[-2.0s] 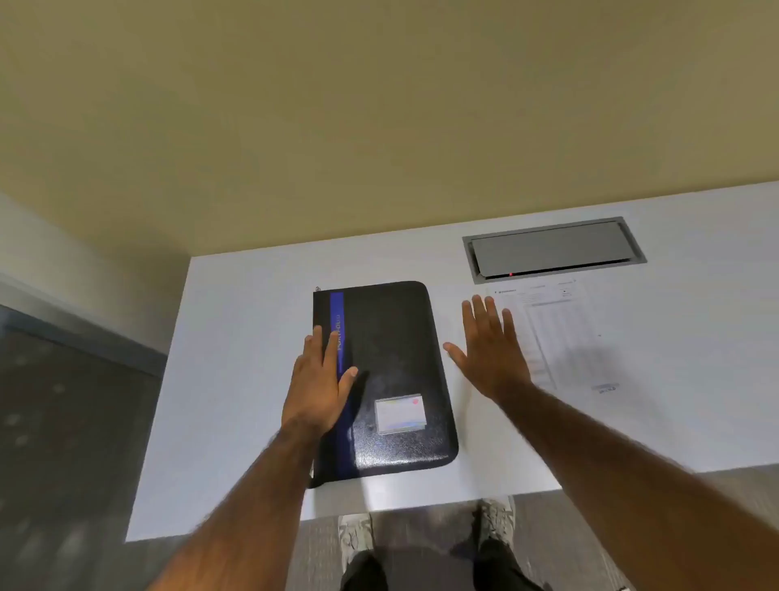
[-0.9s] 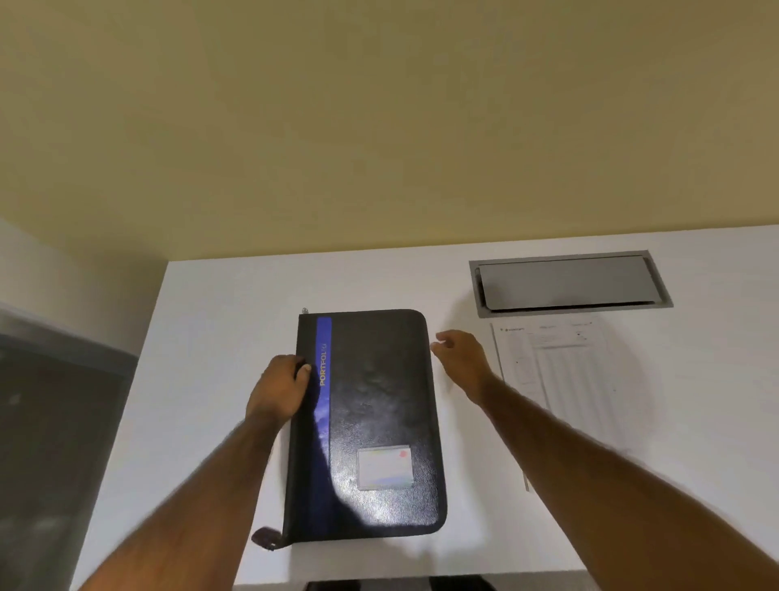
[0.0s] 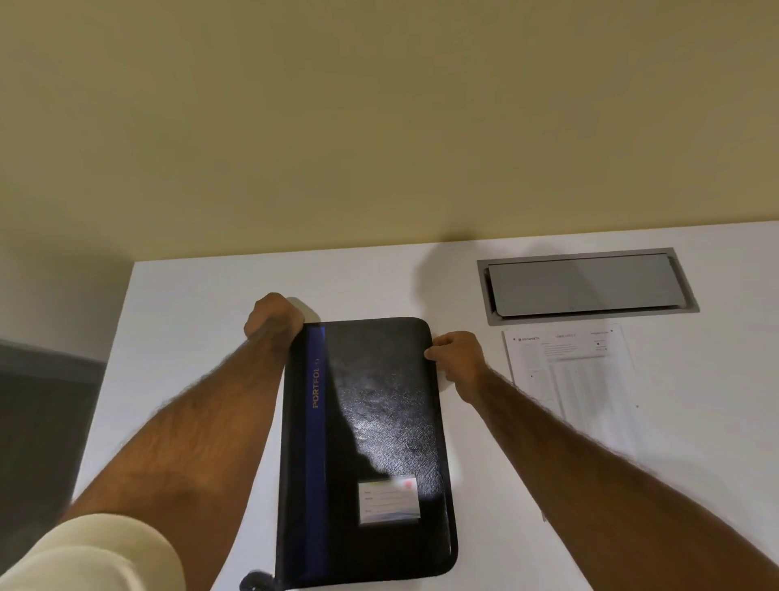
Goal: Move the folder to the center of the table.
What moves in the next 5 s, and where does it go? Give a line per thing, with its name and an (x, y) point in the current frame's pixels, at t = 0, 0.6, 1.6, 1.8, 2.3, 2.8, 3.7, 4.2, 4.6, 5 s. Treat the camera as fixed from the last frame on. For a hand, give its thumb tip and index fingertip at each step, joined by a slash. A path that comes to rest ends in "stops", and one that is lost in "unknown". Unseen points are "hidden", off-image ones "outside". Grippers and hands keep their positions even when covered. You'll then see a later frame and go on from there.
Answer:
left hand: (292, 318)/(281, 317) (293, 317)/(283, 311) (297, 315)/(306, 318) (306, 315)/(302, 307) (314, 323)/(298, 310) (314, 308)/(305, 297) (432, 320)/(440, 315) (413, 324)/(416, 320) stops
right hand: (430, 353)/(430, 357) (428, 342)/(429, 335) (427, 349)/(429, 340) (427, 346)/(429, 340) (430, 341)/(430, 342) (437, 334)/(438, 339) (434, 332)/(429, 329) (438, 329)/(433, 329) (455, 347)/(444, 352) (466, 403)/(457, 411)

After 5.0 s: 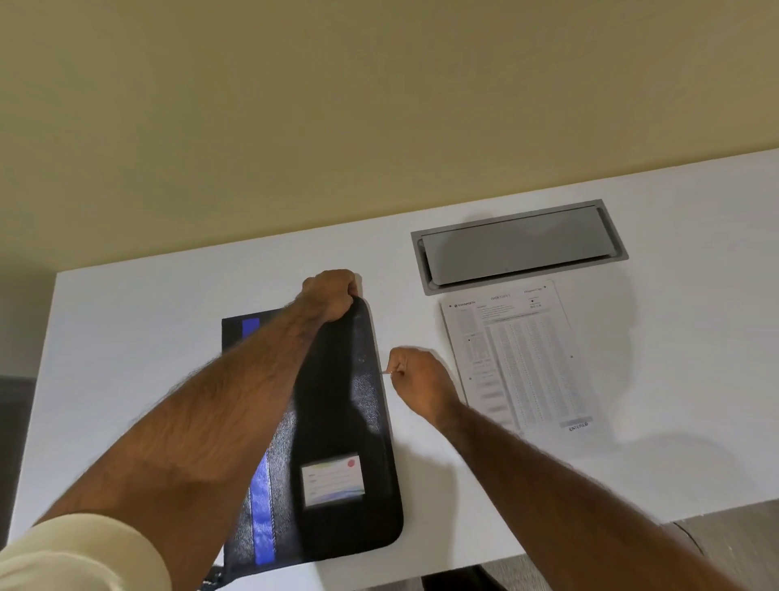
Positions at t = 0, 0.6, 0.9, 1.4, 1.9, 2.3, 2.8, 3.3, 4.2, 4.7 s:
black zippered portfolio folder with blue stripe: (309, 424) (313, 429) (314, 432) (308, 443) (307, 446) (308, 448) (305, 471) (308, 457) (303, 460) (300, 461)
left hand: (345, 296)/(352, 296) (392, 372)/(389, 363) (373, 377)/(379, 379) (379, 397)/(389, 375) (308, 576)/(248, 505) (303, 568)/(245, 510) (408, 585)/(389, 581) (404, 544)/(392, 560) (304, 576)/(294, 586) outside
right hand: (402, 372)/(393, 380) (407, 391)/(399, 395) (419, 441)/(407, 449) (428, 511)/(418, 520) (408, 495)/(412, 507) (409, 543)/(405, 553) (411, 493)/(404, 498) (407, 521)/(401, 499) (387, 503)/(391, 507) (388, 514)/(386, 500)

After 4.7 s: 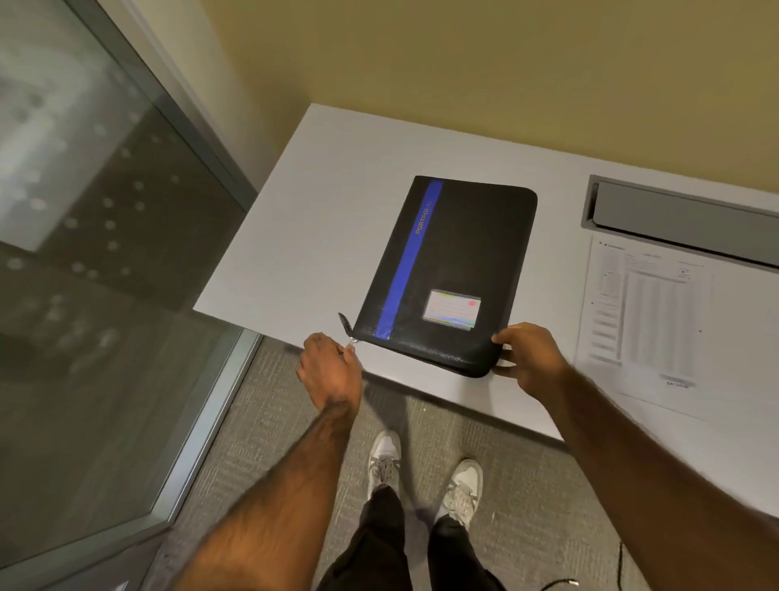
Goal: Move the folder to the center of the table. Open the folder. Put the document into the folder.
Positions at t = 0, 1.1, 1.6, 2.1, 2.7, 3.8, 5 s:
black zippered portfolio folder with blue stripe: (452, 271) (402, 260) (380, 257) (368, 258) (372, 266) stops
white printed paper document: (646, 323) (646, 323) (646, 323) (646, 323) (646, 323) (646, 323) (669, 308)
left hand: (347, 349)/(335, 351) (346, 297)/(353, 314) (296, 300)/(294, 302) (300, 307)/(263, 275) (384, 337)/(374, 293) (599, 342)/(611, 290) (654, 312)/(614, 258)
right hand: (494, 343)/(495, 335) (423, 329)/(433, 330) unknown

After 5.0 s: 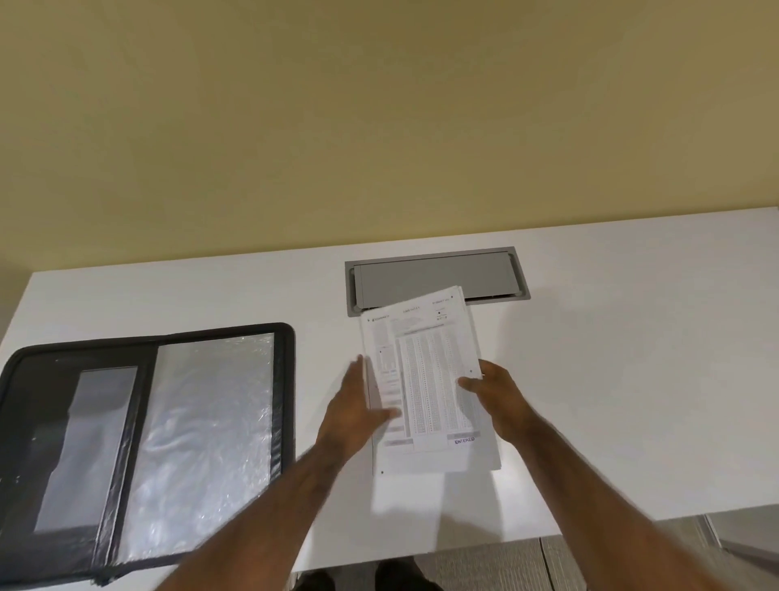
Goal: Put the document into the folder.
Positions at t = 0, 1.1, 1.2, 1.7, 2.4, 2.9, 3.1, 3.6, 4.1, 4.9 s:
white printed paper document: (426, 380) (438, 336) (437, 340) (438, 336) (436, 339) (380, 328) (310, 310) (253, 257) (214, 241) (186, 229)
left hand: (401, 403)/(363, 355) (399, 331)/(400, 317) (401, 332)/(402, 317) (399, 321)/(401, 307) (400, 330)/(400, 314) (338, 309)/(336, 296) (239, 280)/(244, 278) (175, 370)/(181, 364) (182, 351)/(180, 358) (181, 355)/(182, 351)
right hand: (460, 383)/(452, 366) (471, 344)/(470, 321) (470, 346)/(469, 321) (476, 338)/(475, 314) (472, 340)/(472, 317) (428, 338)/(416, 322) (355, 304)/(347, 296) (286, 252)/(280, 251) (249, 234)/(250, 232) (222, 218)/(219, 218)

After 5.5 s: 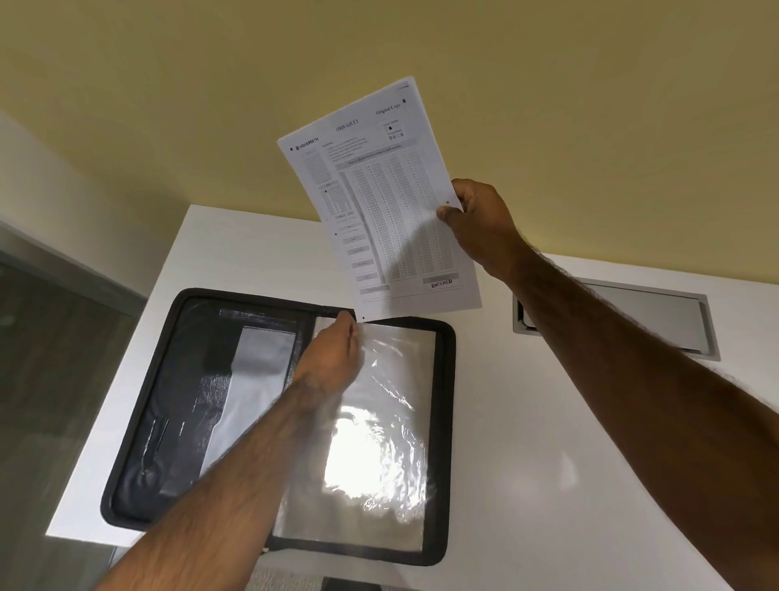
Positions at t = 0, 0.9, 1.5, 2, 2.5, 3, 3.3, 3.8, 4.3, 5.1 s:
white printed paper document: (382, 207) (347, 240) (352, 252) (367, 261) (367, 266) (369, 270) (372, 274) (373, 283) (369, 312) (363, 340)
left hand: (357, 328)/(353, 337) (388, 343)/(392, 352) (418, 331)/(419, 331) (416, 323)/(418, 327) (414, 317)/(414, 318) (420, 331)/(420, 322) (415, 319)/(414, 313) (421, 322)/(423, 325) (420, 319)/(422, 323) (416, 321)/(419, 317)
right hand: (445, 206)/(429, 200) (392, 236)/(389, 235) (397, 252)/(391, 244) (411, 264)/(404, 259) (409, 290)/(406, 287) (411, 293)/(414, 292) (416, 302)/(416, 305) (417, 283)/(413, 282) (416, 318)/(412, 314) (420, 306)/(414, 276)

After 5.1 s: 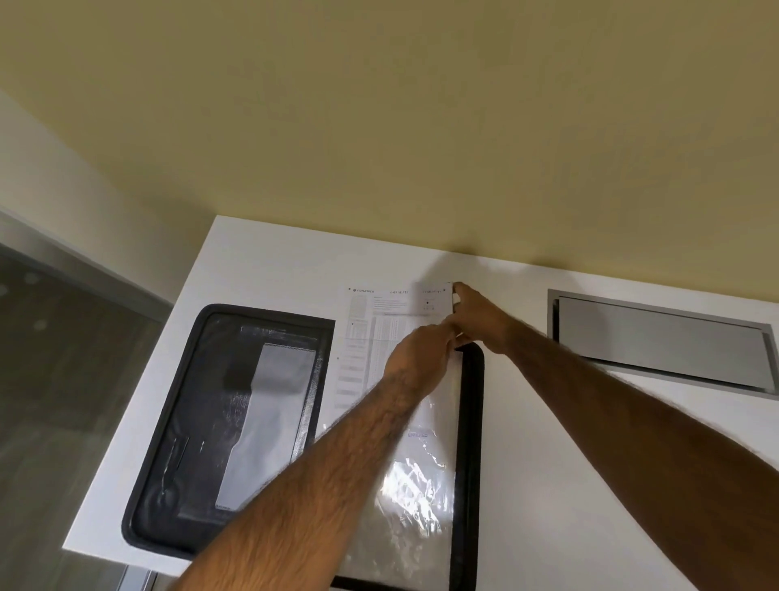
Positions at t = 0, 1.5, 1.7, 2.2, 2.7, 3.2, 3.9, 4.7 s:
black zippered portfolio folder with blue stripe: (313, 445) (313, 445) (313, 445) (313, 445) (313, 445) (313, 445) (312, 434) (295, 467)
white printed paper document: (385, 359) (385, 447) (382, 454) stops
left hand: (443, 344)/(446, 340) (417, 340)/(422, 348) (411, 340)/(416, 348) (415, 347)/(407, 329) (340, 440)/(318, 438) (329, 480)/(323, 464) (158, 525)/(131, 530) outside/(94, 527)
right hand: (447, 328)/(441, 295) (415, 306)/(438, 353) (422, 311)/(428, 363) (440, 349)/(440, 351) (467, 422)/(473, 406) (439, 484)/(444, 463) (421, 535)/(436, 502) (345, 541)/(351, 521)

